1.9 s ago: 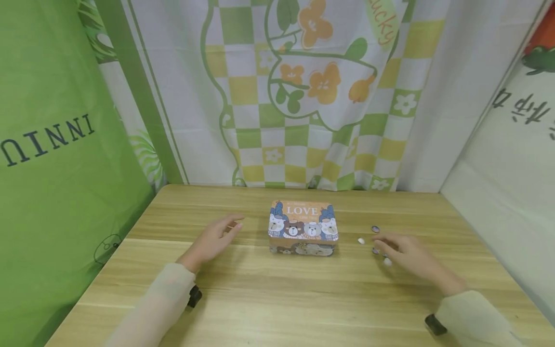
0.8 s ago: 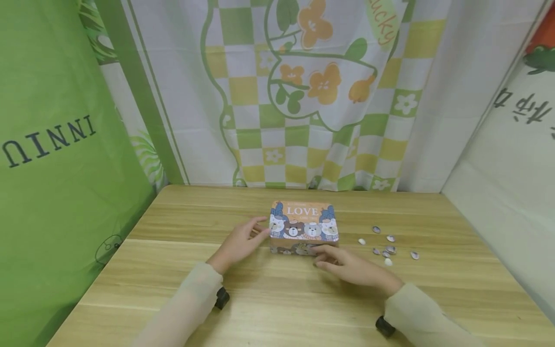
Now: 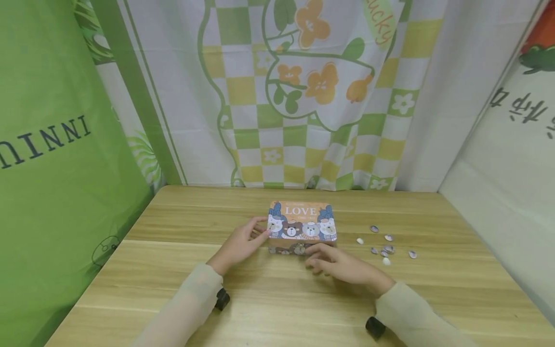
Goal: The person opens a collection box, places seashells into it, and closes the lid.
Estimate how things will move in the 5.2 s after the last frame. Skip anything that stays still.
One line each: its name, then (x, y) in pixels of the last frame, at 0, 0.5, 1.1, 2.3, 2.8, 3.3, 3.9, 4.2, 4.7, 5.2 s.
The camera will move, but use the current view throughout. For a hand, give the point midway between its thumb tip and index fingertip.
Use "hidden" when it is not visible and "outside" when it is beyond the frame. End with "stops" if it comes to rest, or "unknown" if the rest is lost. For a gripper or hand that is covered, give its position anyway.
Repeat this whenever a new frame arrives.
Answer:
left hand: (274, 224) (275, 224) (275, 220) (275, 212) (274, 206) (275, 195) (276, 188) (275, 188) (274, 186) (275, 191)
right hand: (311, 255) (305, 253) (305, 248) (333, 229) (340, 209) (337, 201) (337, 196) (336, 194) (334, 191) (332, 196)

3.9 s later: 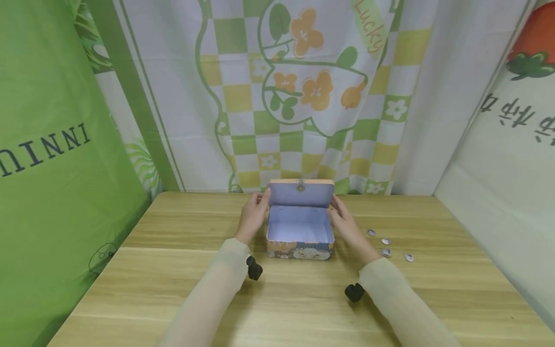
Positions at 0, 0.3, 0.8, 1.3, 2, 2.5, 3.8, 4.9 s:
left hand: (273, 192) (272, 193) (271, 190) (272, 195) (277, 199) (279, 213) (280, 226) unknown
right hand: (334, 199) (332, 197) (331, 195) (328, 200) (331, 205) (338, 209) (356, 234) (357, 244)

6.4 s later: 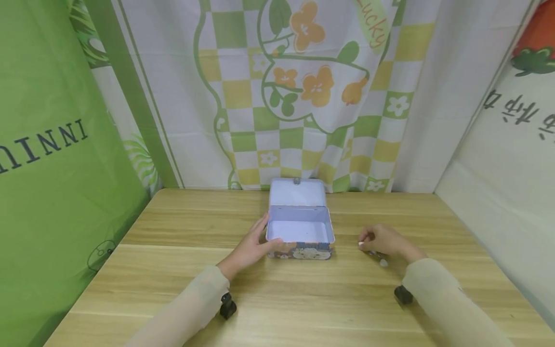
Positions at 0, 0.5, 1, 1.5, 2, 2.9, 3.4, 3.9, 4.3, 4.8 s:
small white seashell: (361, 244) (360, 241) (355, 229) (343, 220) (320, 218) (288, 226) (283, 229) hidden hidden hidden
right hand: (361, 245) (360, 244) (357, 230) (346, 222) (323, 220) (294, 228) (286, 229) (289, 229) (294, 227) (308, 224)

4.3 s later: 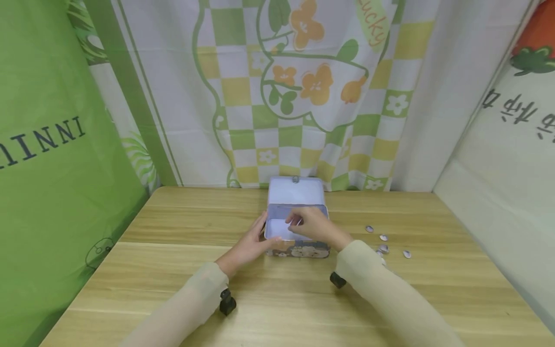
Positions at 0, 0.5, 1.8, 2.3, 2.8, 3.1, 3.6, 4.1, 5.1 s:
small purple-gray seashell: (369, 228) (369, 228) (369, 228) (370, 230) (370, 230) (368, 228) (363, 217) (344, 212) (299, 218)
right hand: (293, 226) (307, 223) (366, 224) (367, 229) (367, 229) (366, 227) (363, 217) (344, 214) (301, 220)

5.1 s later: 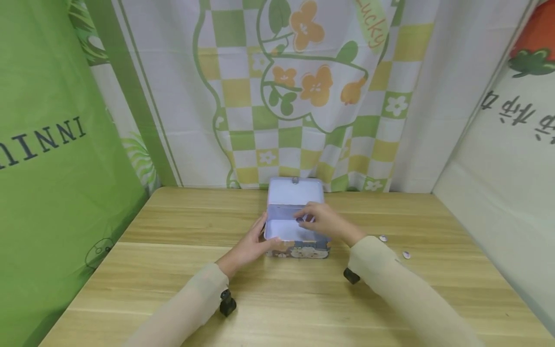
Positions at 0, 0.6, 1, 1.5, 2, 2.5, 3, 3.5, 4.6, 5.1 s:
small purple-gray seashell: (298, 219) (290, 221) (288, 224) (292, 234) stops
small purple-gray seashell: (369, 252) (369, 252) (369, 252) (369, 252) (369, 252) (369, 252) (369, 252) (369, 252) (367, 250) (362, 240)
right hand: (301, 221) (291, 222) (290, 224) (293, 224) (299, 224) (318, 224) (342, 229) (359, 239) (365, 249) (362, 238)

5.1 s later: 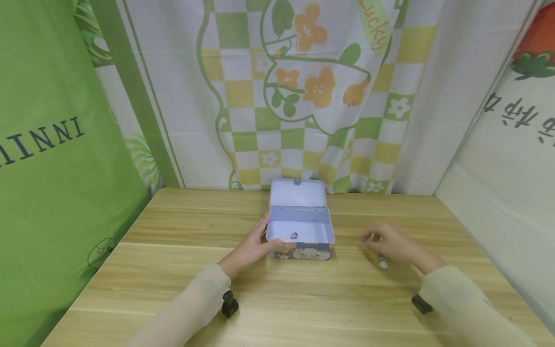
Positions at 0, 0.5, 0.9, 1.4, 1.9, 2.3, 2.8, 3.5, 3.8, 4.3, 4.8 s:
small purple-gray seashell: (364, 241) (354, 230) (336, 224) (318, 223) (312, 225) (312, 238) stops
right hand: (364, 239) (354, 231) (339, 226) (319, 225) (315, 226) (314, 227) (317, 225) (333, 229) (347, 234) (367, 246) (381, 249)

